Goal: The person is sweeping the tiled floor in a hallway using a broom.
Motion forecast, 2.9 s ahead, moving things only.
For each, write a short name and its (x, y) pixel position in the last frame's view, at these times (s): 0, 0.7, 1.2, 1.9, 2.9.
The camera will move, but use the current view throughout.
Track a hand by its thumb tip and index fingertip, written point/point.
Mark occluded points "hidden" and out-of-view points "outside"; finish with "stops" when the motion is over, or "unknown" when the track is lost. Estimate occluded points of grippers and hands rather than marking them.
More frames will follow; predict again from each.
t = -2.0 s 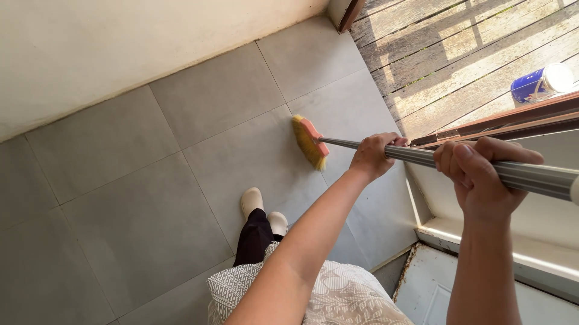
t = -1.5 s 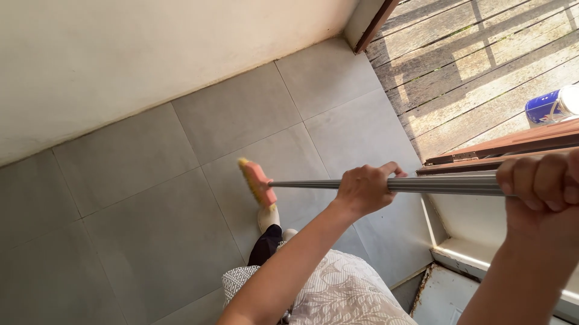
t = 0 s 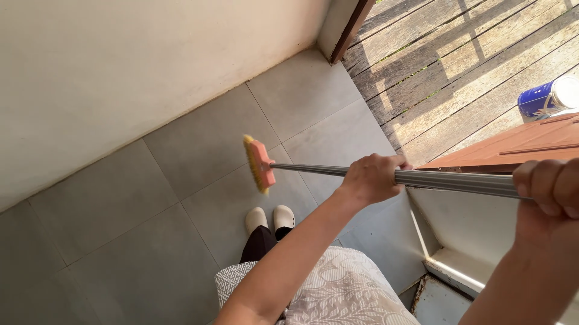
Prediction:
broom with pink head, yellow bristles and gray handle: (338, 171) (318, 129) (342, 100) (272, 72) (393, 17)
left hand: (396, 178)/(404, 175) (365, 138)/(369, 140) (398, 123)/(408, 121) (308, 96)/(316, 95) (416, 63)/(420, 68)
right hand: outside/(574, 223) (447, 99)/(455, 133) (530, 63)/(525, 115) (385, 31)/(389, 58) outside/(558, 35)

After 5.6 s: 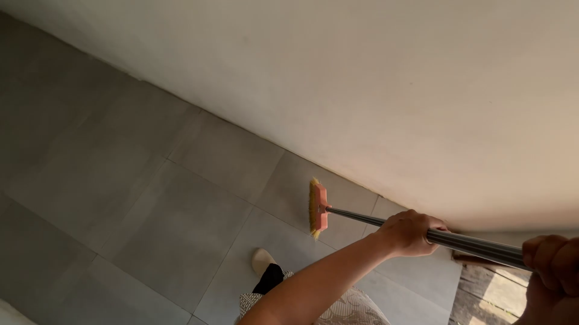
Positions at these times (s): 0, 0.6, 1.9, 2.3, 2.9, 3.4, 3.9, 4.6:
broom with pink head, yellow bristles and gray handle: (375, 221) (94, 179) outside outside outside outside outside outside
left hand: (441, 241)/(443, 240) (170, 163)/(176, 160) outside outside outside outside outside outside
right hand: outside/(573, 280) (108, 153)/(126, 173) outside outside outside outside outside outside

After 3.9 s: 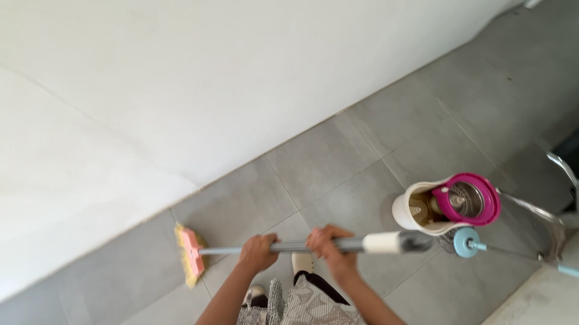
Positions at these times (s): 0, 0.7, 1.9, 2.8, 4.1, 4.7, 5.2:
broom with pink head, yellow bristles and gray handle: (235, 251) (383, 204) (205, 204) (285, 100) (295, 110) (178, 163) (55, 257)
left hand: (277, 248)/(277, 243) (437, 213)/(436, 208) (254, 197)/(254, 194) (332, 108)/(330, 114) (348, 94)/(343, 95) (235, 148)/(235, 148) (122, 236)/(122, 239)
right hand: (317, 233)/(321, 248) (548, 176)/(544, 208) (282, 145)/(286, 154) (346, 34)/(357, 55) (375, 6)/(383, 33) (223, 85)/(230, 96) (101, 220)/(110, 223)

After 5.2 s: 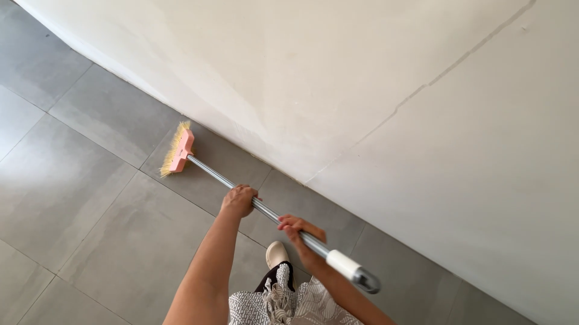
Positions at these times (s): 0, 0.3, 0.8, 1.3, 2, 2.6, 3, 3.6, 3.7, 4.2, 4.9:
broom with pink head, yellow bristles and gray handle: (227, 182) (286, 203) (306, 215) (210, 169) (195, 275) (168, 258) (105, 189) (129, 295) (149, 324) (82, 286) outside
left hand: (259, 200)/(256, 199) (344, 229)/(341, 224) (359, 239)/(363, 233) (250, 185)/(254, 179) (233, 190)/(232, 207) (174, 192)/(184, 202) (144, 155)/(159, 166) (164, 194)/(169, 216) (169, 232)/(175, 245) (113, 211)/(124, 223) outside
right hand: (287, 228)/(288, 235) (460, 240)/(444, 263) (451, 247)/(438, 273) (276, 182)/(274, 199) (131, 97)/(150, 108) (93, 185)/(134, 173) (127, 196)/(152, 177) outside/(39, 129) (20, 194)/(32, 206) outside/(24, 198) outside

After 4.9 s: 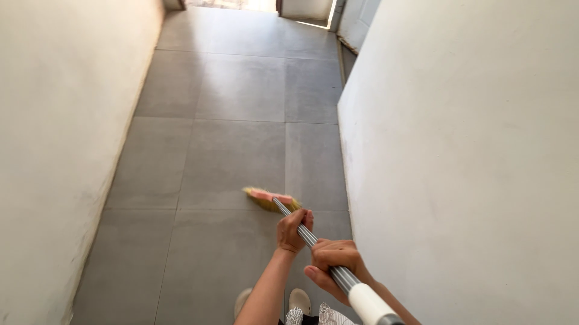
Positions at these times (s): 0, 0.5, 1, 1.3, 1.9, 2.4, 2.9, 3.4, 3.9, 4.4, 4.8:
broom with pink head, yellow bristles and gray handle: (286, 211) (300, 173) (329, 260) outside outside (321, 236) (304, 186) (338, 262) outside outside (340, 234)
left hand: (311, 210)/(307, 218) (344, 193)/(334, 198) (371, 321)/(368, 314) outside outside (339, 289)/(330, 286) (318, 233)/(308, 230) outside/(344, 317) outside outside (346, 279)/(340, 275)
right hand: (307, 269)/(332, 277) (380, 199)/(375, 209) outside outside outside (367, 319)/outside (328, 249)/(319, 260) outside outside outside outside

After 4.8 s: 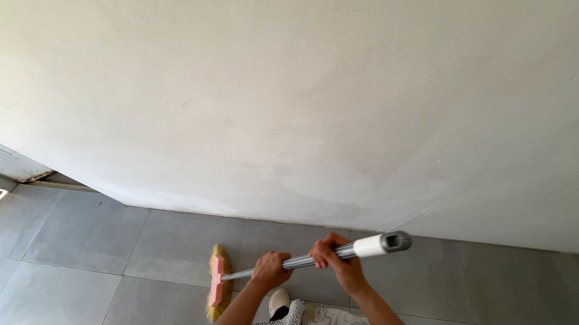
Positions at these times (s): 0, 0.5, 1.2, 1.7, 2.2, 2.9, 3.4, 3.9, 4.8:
broom with pink head, yellow bristles and gray handle: (248, 273) (317, 243) (287, 236) (195, 239) (328, 215) (267, 204) (198, 211) (248, 203) (128, 242)
left hand: (293, 264)/(289, 269) (382, 249)/(378, 241) (346, 241)/(341, 245) (242, 241)/(240, 243) (394, 234)/(388, 232) (312, 220)/(308, 223) (237, 220)/(234, 224) (308, 207)/(305, 206) (184, 236)/(185, 241)
right hand: (325, 240)/(329, 255) (463, 202)/(452, 215) (379, 201)/(374, 217) (256, 218)/(259, 230) (463, 177)/(453, 205) (330, 185)/(334, 198) (245, 201)/(253, 211) (319, 142)/(322, 162) (163, 212)/(178, 222)

